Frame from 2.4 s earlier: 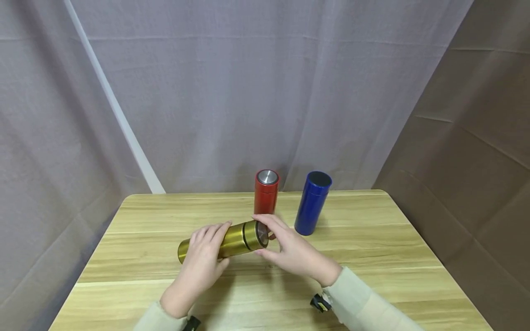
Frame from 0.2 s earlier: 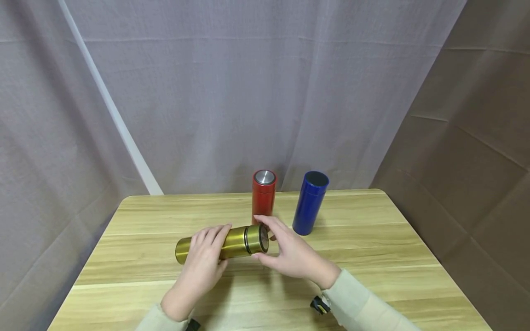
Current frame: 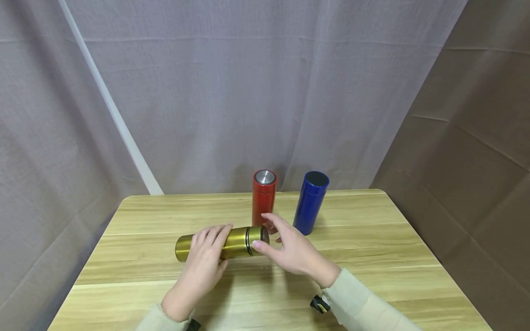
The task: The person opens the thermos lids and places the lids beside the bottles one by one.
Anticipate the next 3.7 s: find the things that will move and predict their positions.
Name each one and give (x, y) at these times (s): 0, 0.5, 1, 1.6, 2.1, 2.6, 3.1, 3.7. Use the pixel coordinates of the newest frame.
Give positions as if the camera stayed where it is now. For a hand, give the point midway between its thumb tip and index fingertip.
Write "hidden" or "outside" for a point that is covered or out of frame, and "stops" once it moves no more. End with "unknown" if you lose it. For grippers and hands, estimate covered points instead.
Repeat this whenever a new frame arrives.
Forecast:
gold thermos bottle: (212, 246) (213, 243) (211, 245) (218, 234) (208, 220) (207, 211) stops
gold thermos lid: (259, 240) (261, 245) (263, 244) (269, 241) (258, 246) (238, 255) stops
left hand: (239, 242) (240, 242) (235, 242) (228, 233) (221, 213) (219, 208) stops
right hand: (266, 229) (262, 243) (266, 241) (275, 240) (263, 245) (245, 250) (241, 257) (241, 259)

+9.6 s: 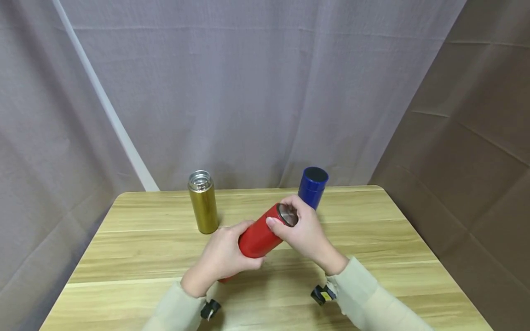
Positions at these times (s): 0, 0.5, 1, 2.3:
red thermos bottle: (253, 243) (246, 232) (228, 231) (220, 230)
red thermos lid: (283, 218) (273, 212) (272, 219) (267, 222)
left hand: (273, 244) (262, 231) (252, 227) (245, 225)

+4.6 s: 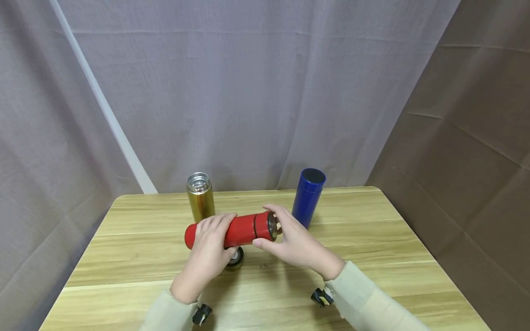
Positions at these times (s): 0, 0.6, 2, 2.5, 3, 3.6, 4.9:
red thermos bottle: (221, 233) (221, 233) (221, 234) (220, 234) (219, 234) (218, 239) (229, 213)
left hand: (246, 229) (247, 230) (246, 230) (245, 231) (245, 232) (244, 235) (245, 212)
right hand: (268, 223) (270, 223) (272, 220) (272, 219) (268, 234) (269, 234) (277, 231)

